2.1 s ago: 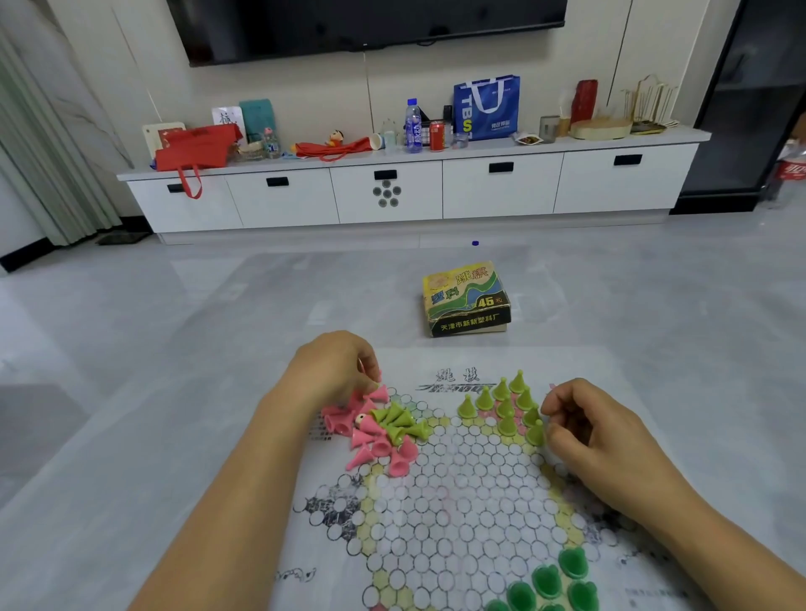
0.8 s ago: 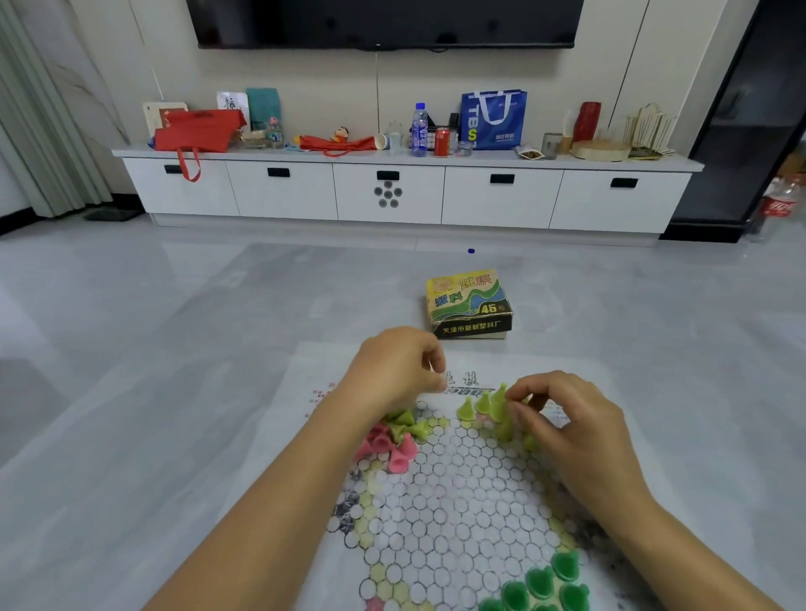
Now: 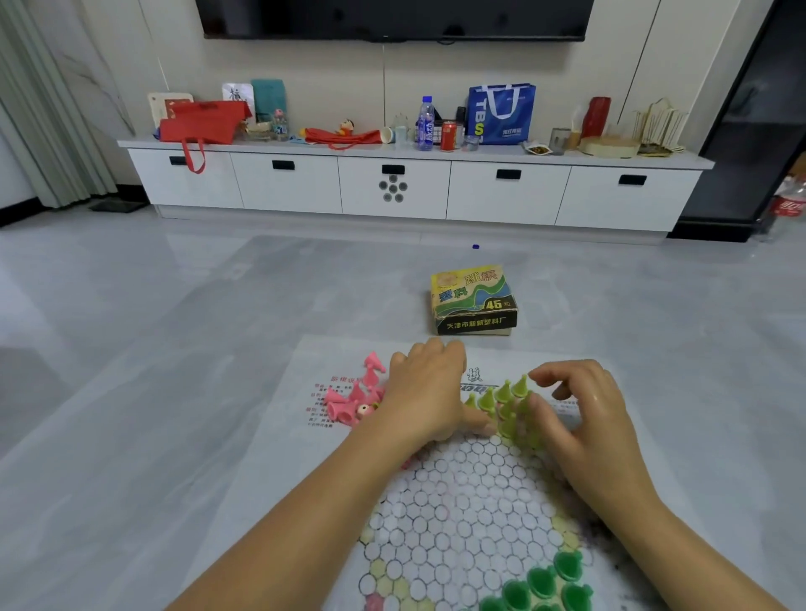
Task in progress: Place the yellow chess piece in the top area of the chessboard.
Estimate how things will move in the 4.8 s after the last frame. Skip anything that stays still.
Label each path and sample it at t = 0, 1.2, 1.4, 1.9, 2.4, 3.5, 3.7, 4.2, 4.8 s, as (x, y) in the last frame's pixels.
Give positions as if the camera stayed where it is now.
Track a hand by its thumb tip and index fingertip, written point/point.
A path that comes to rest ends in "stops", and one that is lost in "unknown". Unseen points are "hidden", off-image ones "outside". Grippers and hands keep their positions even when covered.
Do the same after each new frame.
yellow-green cone chess piece: hidden hidden hidden (406, 408) (521, 424) (543, 462) stops
yellow-green cone chess piece: hidden hidden hidden hidden hidden (420, 425) (420, 425) (473, 446) (498, 463)
left hand: (500, 420)/(466, 362) (474, 405)/(458, 361) (390, 344)/(391, 336) (407, 401)/(412, 398) (525, 414)/(520, 421) (453, 460)/(421, 401) (440, 443)/(420, 416) (502, 461)/(477, 443) (513, 471)/(491, 456)
right hand: (524, 395)/(524, 379) (539, 444)/(546, 439) (543, 439)/(546, 439) (549, 429)/(546, 422) (521, 439)/(515, 423) (541, 463)/(549, 455) (537, 462)/(548, 455) (556, 453)/(568, 458) (559, 439)/(565, 450)

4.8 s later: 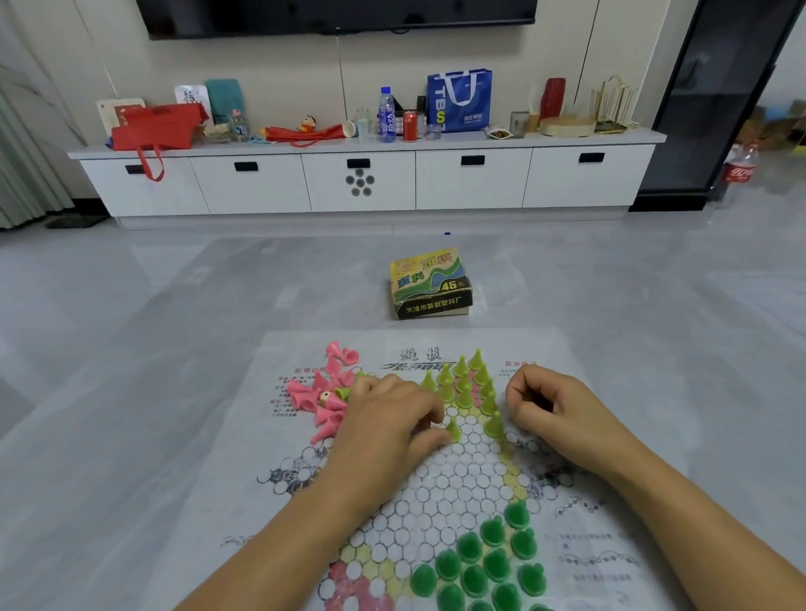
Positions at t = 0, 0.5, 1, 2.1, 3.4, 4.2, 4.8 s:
yellow-green cone chess piece: (452, 431) (464, 427) (473, 418) stops
yellow-green cone chess piece: hidden hidden hidden (364, 388) (448, 407) stops
left hand: (465, 436)/(446, 425) (465, 440)/(464, 436) (470, 442)/(467, 431) (382, 373)/(375, 365) (452, 415)/(449, 412) (396, 370)/(399, 366) (378, 395)/(364, 378)
right hand: (509, 404)/(513, 413) (503, 413)/(511, 418) (489, 424)/(514, 424) (502, 399)/(514, 413) stops

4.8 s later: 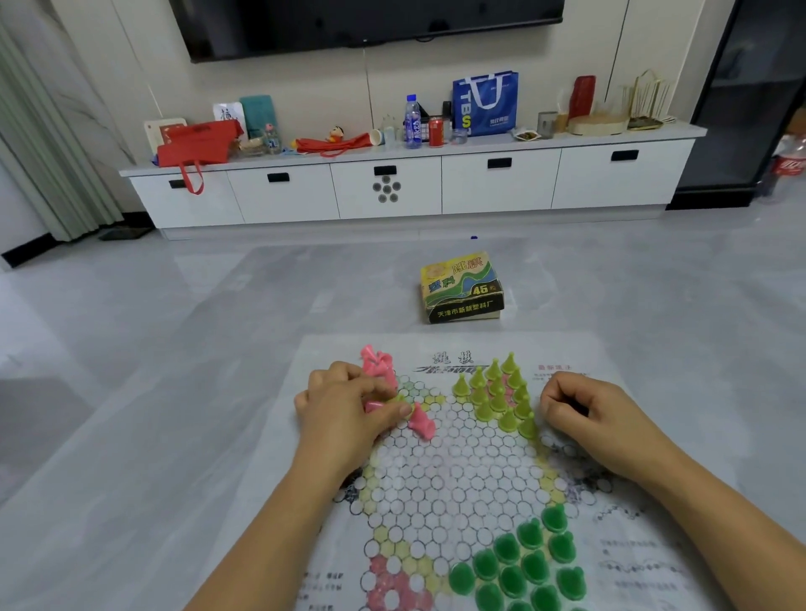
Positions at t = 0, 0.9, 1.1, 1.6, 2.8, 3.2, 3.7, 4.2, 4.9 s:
yellow-green cone chess piece: (398, 403) (446, 417) (458, 421) (447, 405) (462, 404) stops
yellow-green cone chess piece: hidden (373, 389) (373, 389) (373, 389) (373, 389) (373, 389) (373, 389) (338, 394) (447, 408)
left hand: (412, 397)/(398, 381) (460, 408)/(473, 391) (473, 423)/(482, 388) (455, 406)/(464, 372) (458, 399)/(464, 376) (426, 391)/(427, 381) (309, 355)/(321, 344) (368, 387)/(366, 378) (458, 404)/(454, 395)

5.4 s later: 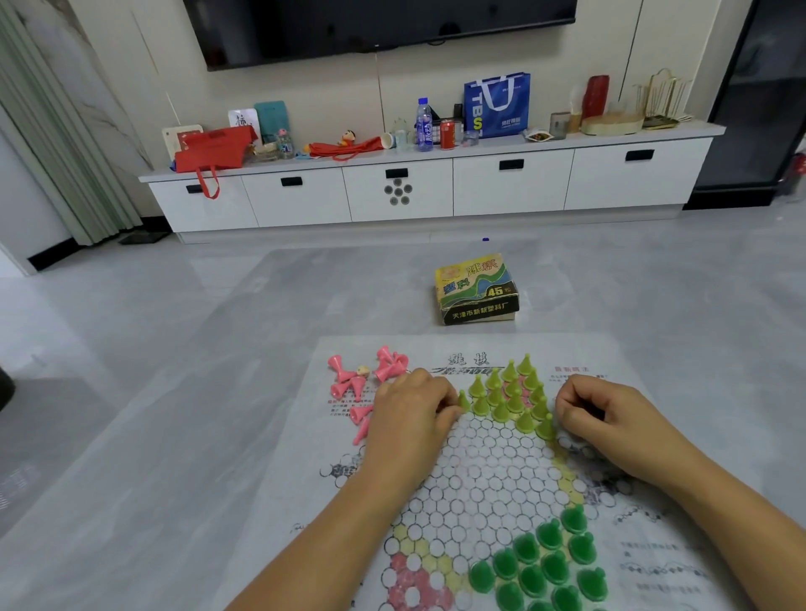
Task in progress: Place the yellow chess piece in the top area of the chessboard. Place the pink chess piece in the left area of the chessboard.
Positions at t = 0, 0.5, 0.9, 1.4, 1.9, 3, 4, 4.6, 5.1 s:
pink cone chess piece: hidden hidden hidden hidden hidden (339, 421) (342, 418) (322, 474) (321, 468)
pink cone chess piece: (361, 432) (361, 432) (361, 432) (361, 432) (361, 432) (361, 432) (307, 443) (314, 442) (314, 442)
left hand: (465, 395)/(457, 394) (472, 394)/(472, 385) (465, 395)/(460, 377) (444, 389)/(440, 374) (391, 377)/(396, 382) (316, 486)/(323, 479) (322, 431)/(324, 419) (297, 433)/(302, 420) (318, 465)/(312, 446)
right hand: (555, 408)/(561, 426) (555, 409)/(563, 426) (555, 409)/(562, 425) (567, 385)/(577, 405) (725, 338)/(669, 333) (632, 343)/(609, 358) (340, 416)/(346, 406) (314, 467)/(317, 454) (361, 421)/(353, 412)

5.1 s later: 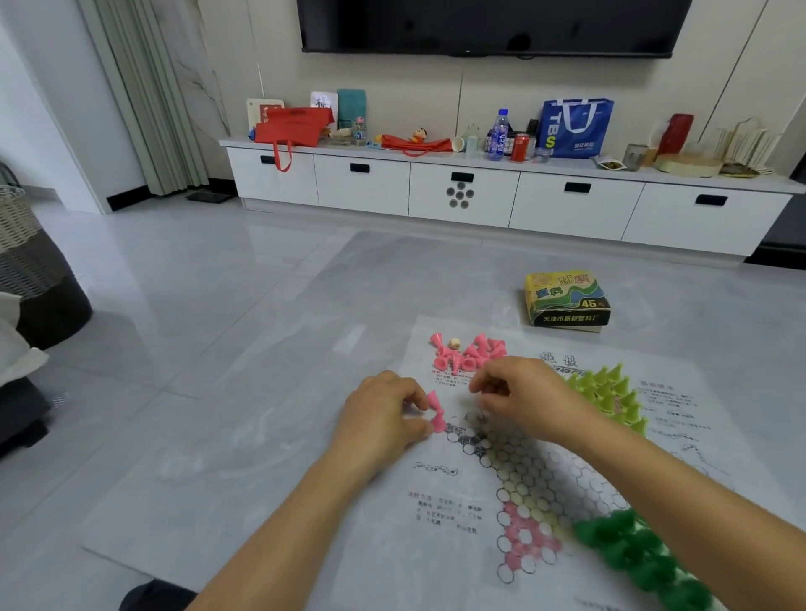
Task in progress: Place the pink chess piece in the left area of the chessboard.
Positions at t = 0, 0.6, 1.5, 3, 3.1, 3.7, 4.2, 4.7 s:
pink cone chess piece: (433, 401) (431, 402) (452, 413) stops
pink cone chess piece: hidden hidden hidden (496, 411) (498, 409) (478, 442) (453, 434) (451, 435)
left hand: (434, 419)/(428, 403) (430, 394)/(440, 378) (433, 424)/(432, 402) (436, 429)/(431, 402) stops
right hand: (476, 390)/(465, 382) (456, 386)/(448, 386) (445, 412)/(445, 401) (494, 411)/(481, 399) (494, 408)/(478, 393) (471, 444)/(482, 431) (445, 434)/(459, 431) (448, 442)/(458, 434)

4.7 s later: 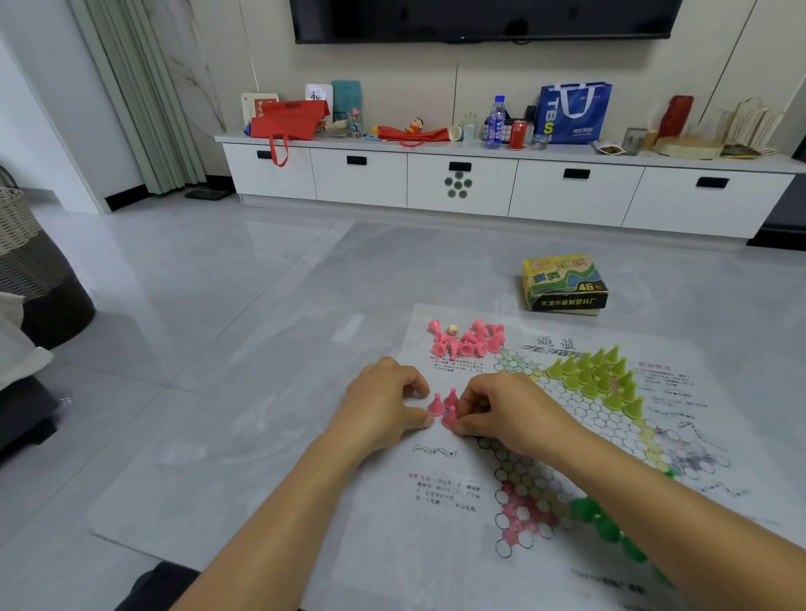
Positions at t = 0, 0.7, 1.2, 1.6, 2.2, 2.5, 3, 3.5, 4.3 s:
pink cone chess piece: (495, 344) (495, 345) (490, 392) (472, 397) stops
pink cone chess piece: hidden hidden hidden hidden (499, 336) (499, 336) (499, 336) (499, 338) (483, 412)
right hand: (446, 425)/(456, 417) (501, 344)/(496, 339) (485, 391)/(487, 385) (467, 396)/(469, 389) (465, 396)/(466, 388) (474, 388)/(467, 377) (514, 341)/(501, 325) (502, 333)/(494, 324) (474, 405)/(481, 402)

